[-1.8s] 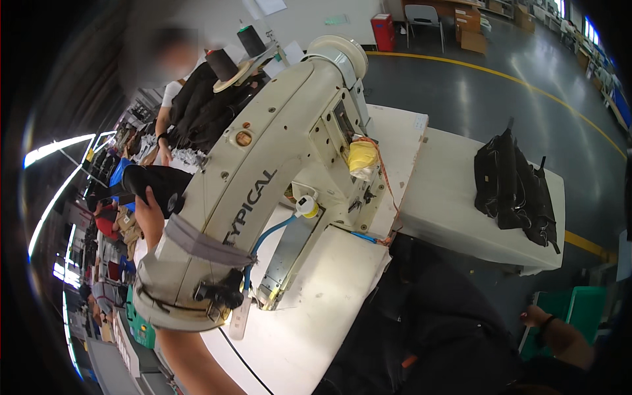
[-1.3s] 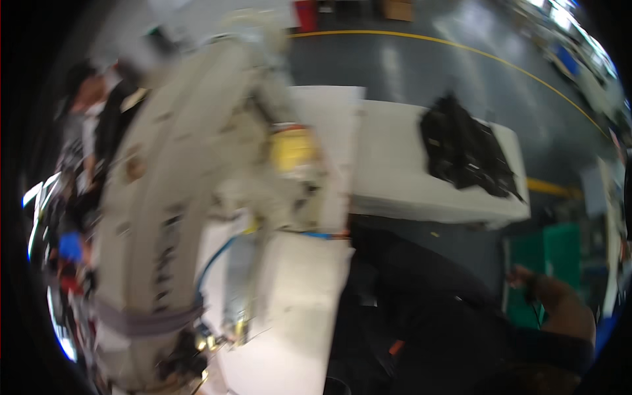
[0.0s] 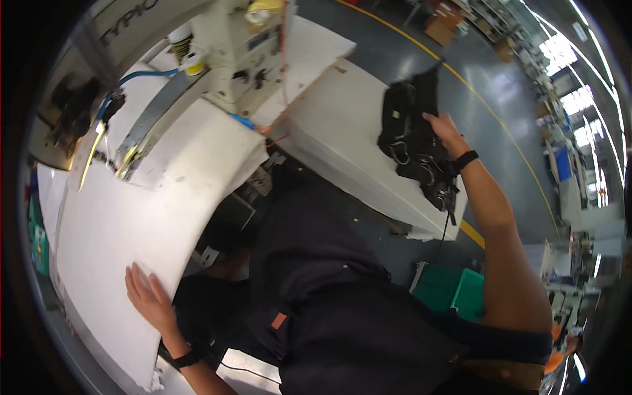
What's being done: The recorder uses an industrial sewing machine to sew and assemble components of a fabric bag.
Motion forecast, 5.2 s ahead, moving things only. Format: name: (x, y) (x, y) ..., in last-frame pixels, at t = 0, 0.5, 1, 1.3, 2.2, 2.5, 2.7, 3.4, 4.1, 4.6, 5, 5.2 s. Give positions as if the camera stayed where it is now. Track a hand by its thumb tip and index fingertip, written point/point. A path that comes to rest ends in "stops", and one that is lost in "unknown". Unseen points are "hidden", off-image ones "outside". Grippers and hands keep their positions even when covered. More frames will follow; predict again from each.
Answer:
dark zippered bag with plaid lining: (410, 118) (285, 216) (125, 303) (130, 302) (154, 355) (180, 374) (238, 386) (175, 382) (217, 394) (192, 353) (98, 352) (113, 327)
left hand: (147, 275)/(131, 264) (152, 274)/(138, 268) (170, 384)/(139, 338) (172, 345)/(140, 340) outside/(146, 385) outside outside unknown
right hand: (426, 116)/(425, 119) (367, 246)/(360, 228) (138, 318)/(132, 298) (146, 318)/(128, 294) (156, 316)/(110, 334) (209, 353)/(162, 327) (265, 367)/(241, 349) (163, 364)/(169, 358) (222, 381)/(216, 387) (162, 326)/(191, 319) (104, 318)/(89, 305) (175, 331)/(160, 330)

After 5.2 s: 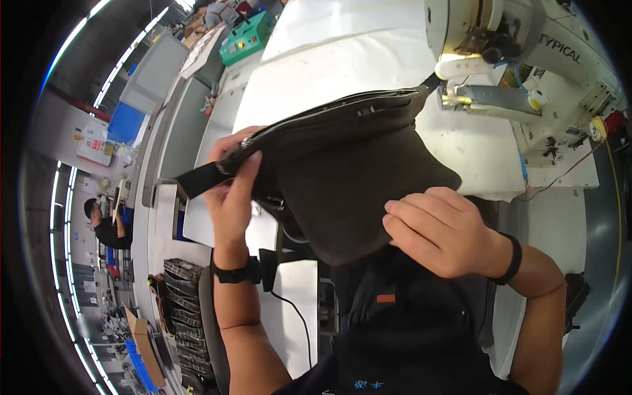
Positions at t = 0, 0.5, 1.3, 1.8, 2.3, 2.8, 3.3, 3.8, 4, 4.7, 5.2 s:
dark zippered bag with plaid lining: (336, 163) (336, 184) (377, 278) (412, 269) (415, 269) (410, 267) (415, 268) (420, 268) (419, 268) (421, 261) (426, 258)
left hand: (256, 151)/(252, 134) (282, 217)/(282, 197) (336, 284)/(331, 260) (390, 237)/(391, 220) (382, 247)/(381, 227) (365, 240)/(366, 231) (373, 245)/(373, 237) (373, 235)/(376, 235) (374, 238)/(378, 237) (385, 256)/(383, 246) (395, 255)/(393, 245)
right hand: (400, 231)/(400, 219) (373, 223)/(358, 194) (403, 317)/(401, 306) (431, 251)/(411, 247) (404, 235)/(392, 240) (385, 241)/(375, 243) (394, 242)/(391, 246) (399, 244)/(392, 245) (399, 248)/(393, 246) (405, 256)/(398, 269) (420, 255)/(409, 265)

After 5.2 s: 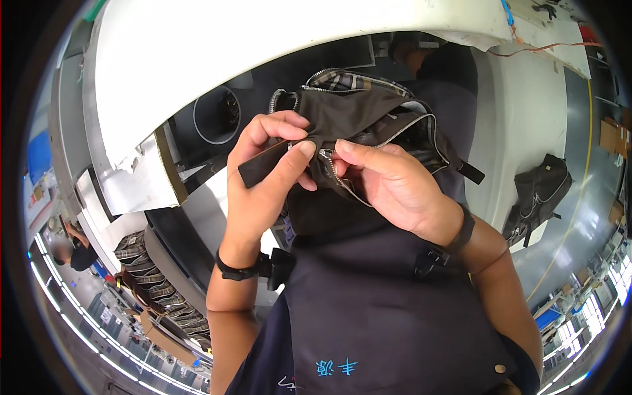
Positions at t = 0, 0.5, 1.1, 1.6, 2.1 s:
left hand: (305, 147)/(298, 131) (303, 156)/(295, 128) (310, 147)/(293, 120) (300, 137)/(295, 112) (291, 114)/(301, 103)
right hand: (348, 141)/(335, 160) (338, 126)/(312, 139) (340, 114)/(317, 124) (339, 114)/(319, 120) (337, 106)/(319, 113)

